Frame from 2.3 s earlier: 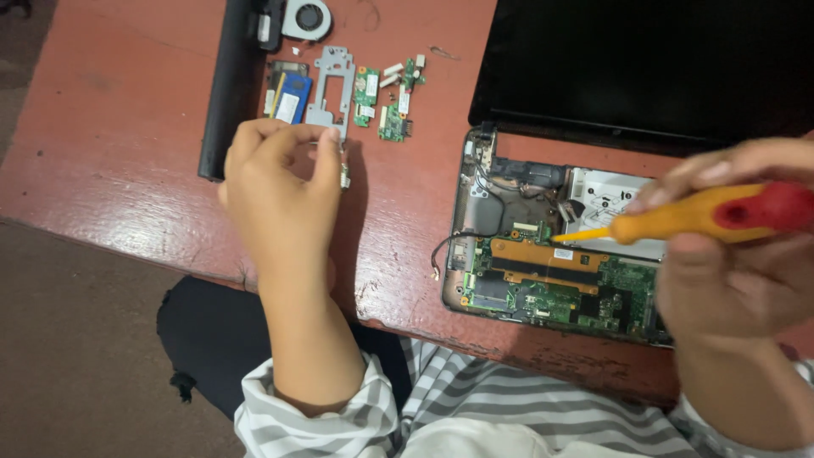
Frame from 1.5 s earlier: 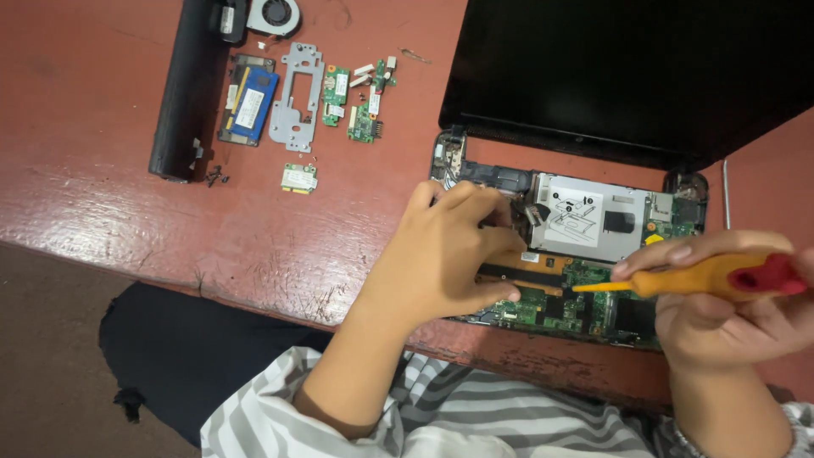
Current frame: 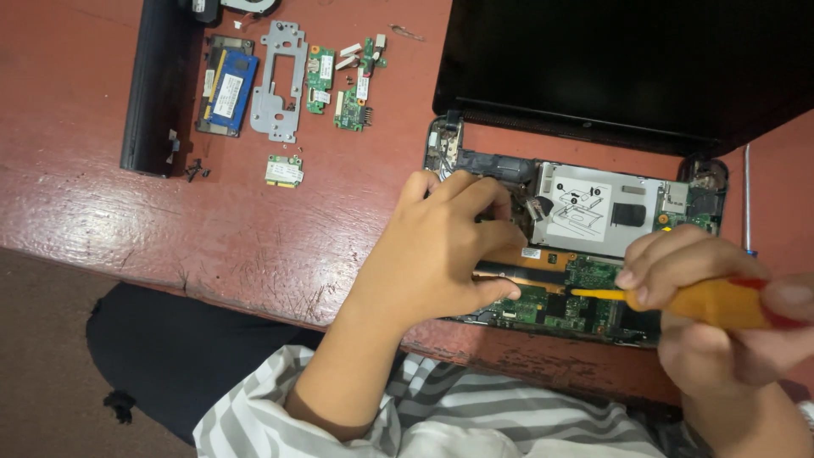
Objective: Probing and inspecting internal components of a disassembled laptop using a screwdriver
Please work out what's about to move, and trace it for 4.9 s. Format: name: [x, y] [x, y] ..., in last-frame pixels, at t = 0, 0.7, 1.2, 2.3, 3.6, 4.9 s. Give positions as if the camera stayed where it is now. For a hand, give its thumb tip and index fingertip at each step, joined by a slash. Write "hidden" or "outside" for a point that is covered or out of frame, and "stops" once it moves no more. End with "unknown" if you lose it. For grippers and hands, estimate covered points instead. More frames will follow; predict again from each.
yellow screwdriver with red cap: [706, 302] [684, 293] [694, 309] [698, 318] [695, 320] [693, 311]
left hand: [532, 297]/[512, 250] [525, 297]/[506, 256] [523, 296]/[508, 252] [522, 297]/[508, 253] [516, 295]/[506, 254] [515, 297]/[506, 254]
right hand: [704, 337]/[748, 295] [708, 326]/[643, 282] [713, 347]/[704, 278] [798, 369]/[684, 311] [732, 358]/[747, 281] [780, 343]/[755, 278]

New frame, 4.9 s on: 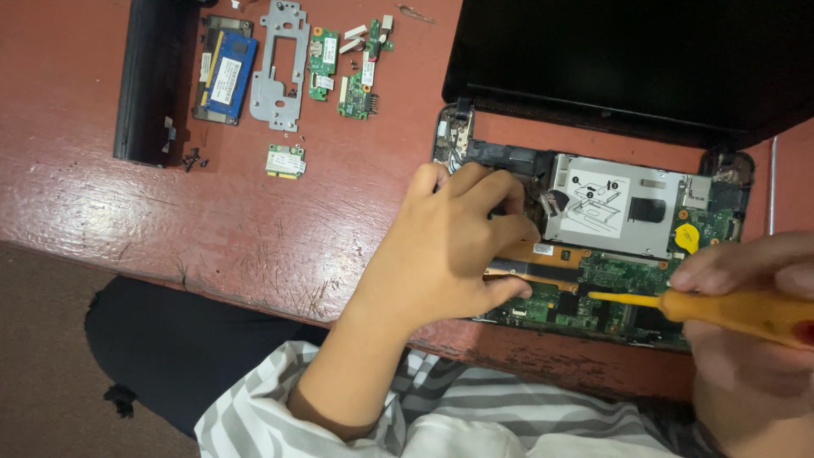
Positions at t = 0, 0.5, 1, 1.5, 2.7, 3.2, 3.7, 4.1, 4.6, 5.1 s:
yellow screwdriver with red cap: [715, 312] [716, 306] [719, 295] [718, 296] [660, 274] [657, 273] [656, 280] [589, 291] [612, 283] [642, 281]
left hand: [526, 294]/[517, 249] [567, 319]/[557, 283] [346, 140]/[356, 143] [291, 138]/[282, 142] [479, 272]/[479, 226] [478, 272]/[476, 230] [473, 270]/[476, 228] [478, 278]/[468, 237] [479, 278]/[472, 243] [476, 275]/[473, 245]
right hand: [808, 347]/[783, 278] [801, 346]/[773, 296] outside/[771, 273] [778, 318]/[796, 259] [688, 295]/[673, 244] [689, 304]/[677, 244] [681, 306]/[679, 259] [554, 310]/[608, 314] [640, 320]/[655, 304] [715, 324]/[709, 293]

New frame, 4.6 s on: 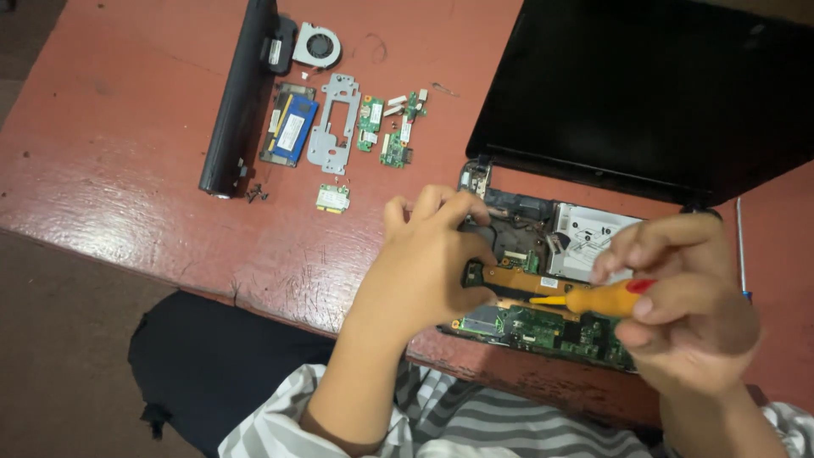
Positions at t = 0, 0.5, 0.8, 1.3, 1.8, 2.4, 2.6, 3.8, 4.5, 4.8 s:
yellow screwdriver with red cap: [604, 300] [627, 295] [640, 286] [624, 311] [604, 313] [614, 299] [624, 303] [617, 307] [630, 307] [647, 313]
left hand: [491, 303]/[486, 271] [488, 300]/[486, 273] [495, 309]/[485, 268] [495, 304]/[485, 270] [499, 313]/[485, 264] [508, 313]/[485, 260] [510, 304]/[494, 263] [510, 307]/[495, 262] [512, 305]/[497, 262] [524, 317]/[530, 283]
right hand: [627, 329]/[639, 318] [682, 327]/[676, 302] [676, 321]/[697, 283] [653, 359]/[702, 305] [693, 338]/[657, 330] [656, 326]/[683, 293] [659, 351]/[677, 277] [665, 337]/[682, 297] [642, 333]/[716, 278] [668, 334]/[670, 289]

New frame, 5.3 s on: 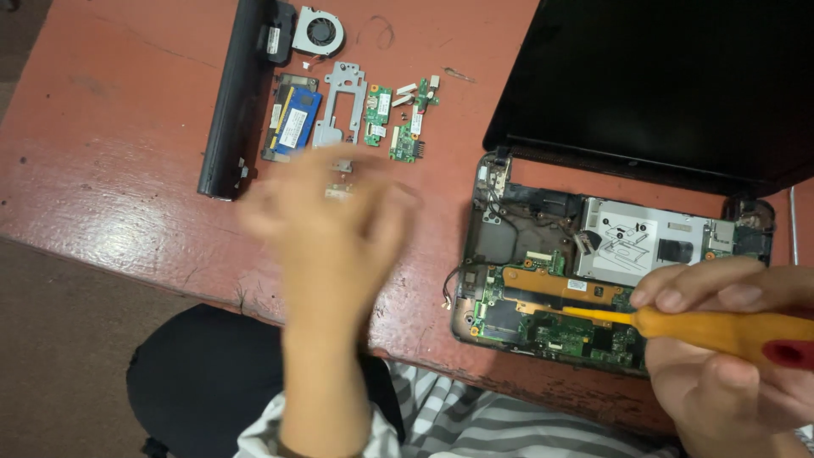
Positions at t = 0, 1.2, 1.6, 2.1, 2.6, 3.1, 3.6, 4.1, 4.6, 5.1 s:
yellow screwdriver with red cap: [697, 331] [743, 291] [746, 299] [741, 305] [742, 302] [742, 305] [749, 302] [777, 288] [667, 241] [649, 288]
copper heat sink plate with black stripe: [558, 291] [558, 291] [558, 291] [558, 291] [563, 294] [563, 296] [564, 271] [565, 269] [556, 264] [549, 254]
left hand: [397, 197]/[398, 198] [492, 278]/[478, 238] [518, 317]/[517, 269] [521, 319]/[526, 274] [526, 312]/[521, 265] [521, 312]/[519, 261] [536, 298]/[512, 249] [544, 313]/[517, 244] [508, 260]/[488, 259] [499, 267]/[489, 258]
right hand: [735, 367]/[733, 302] outside/[810, 259] [812, 299]/[803, 281] [796, 300]/[797, 284] [791, 298]/[790, 284] [790, 298]/[792, 286] [795, 298]/[792, 287] outside/[811, 283] [683, 243]/[790, 204] [655, 303]/[653, 262]

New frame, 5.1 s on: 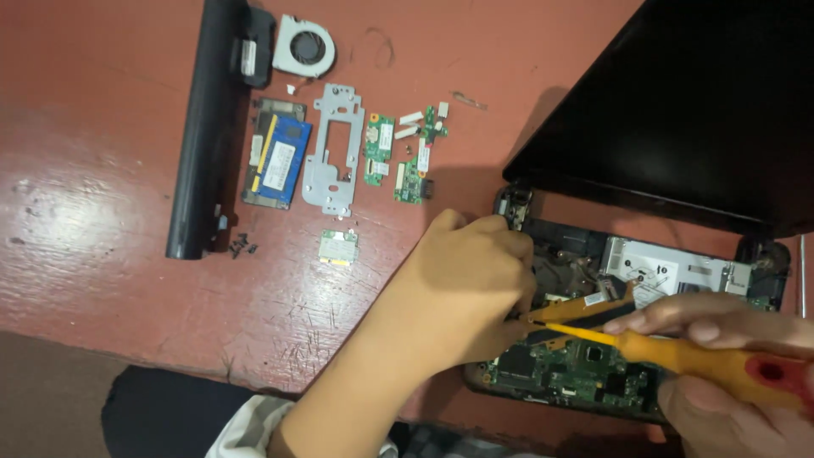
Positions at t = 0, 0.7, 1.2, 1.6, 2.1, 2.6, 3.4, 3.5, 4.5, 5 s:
yellow screwdriver with red cap: [687, 358] [676, 359] [669, 363] [670, 367] [663, 358] [663, 356] [653, 353] [657, 354] [682, 348] [679, 348]
left hand: [518, 319]/[506, 308] [507, 313]/[511, 312] [508, 310]/[511, 310] [516, 327]/[515, 303] [516, 323]/[516, 296] [513, 321]/[517, 295] [510, 318]/[514, 295] [509, 320]/[512, 294] [339, 235]/[339, 240] [325, 227]/[325, 222]
right hand: [691, 371]/[693, 331] [704, 380]/[703, 335] [651, 383]/[707, 329] [691, 369]/[727, 343] [736, 392]/[695, 356] [671, 371]/[698, 338] [669, 365]/[665, 331] [673, 357]/[672, 339] [767, 419]/[755, 330] [761, 411]/[743, 326]

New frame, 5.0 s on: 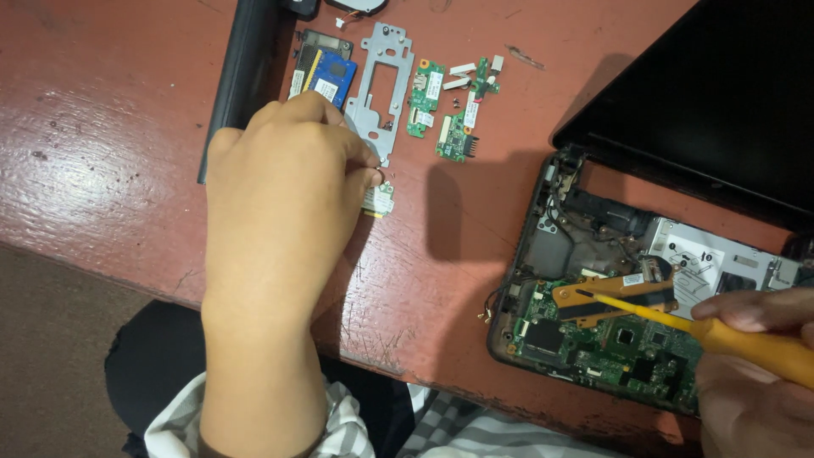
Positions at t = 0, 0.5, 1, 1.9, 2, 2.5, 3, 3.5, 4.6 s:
yellow screwdriver with red cap: [725, 338] [726, 336] [765, 316] outside outside outside outside outside outside
copper heat sink plate with black stripe: [613, 298] [613, 298] [613, 298] [658, 309] [673, 324] [398, 222] [387, 216] [389, 220] [418, 221]
left hand: [366, 177]/[366, 173] [364, 182]/[361, 171] [603, 350]/[585, 277] [606, 294]/[596, 307] [604, 306]/[614, 309] [356, 191]/[349, 169] [338, 181]/[338, 168] [332, 188]/[341, 180] [609, 396]/[616, 244]
right hand: [813, 407]/[799, 321] outside/[807, 320] outside/[787, 305] outside outside outside outside outside [746, 445]/[803, 446]

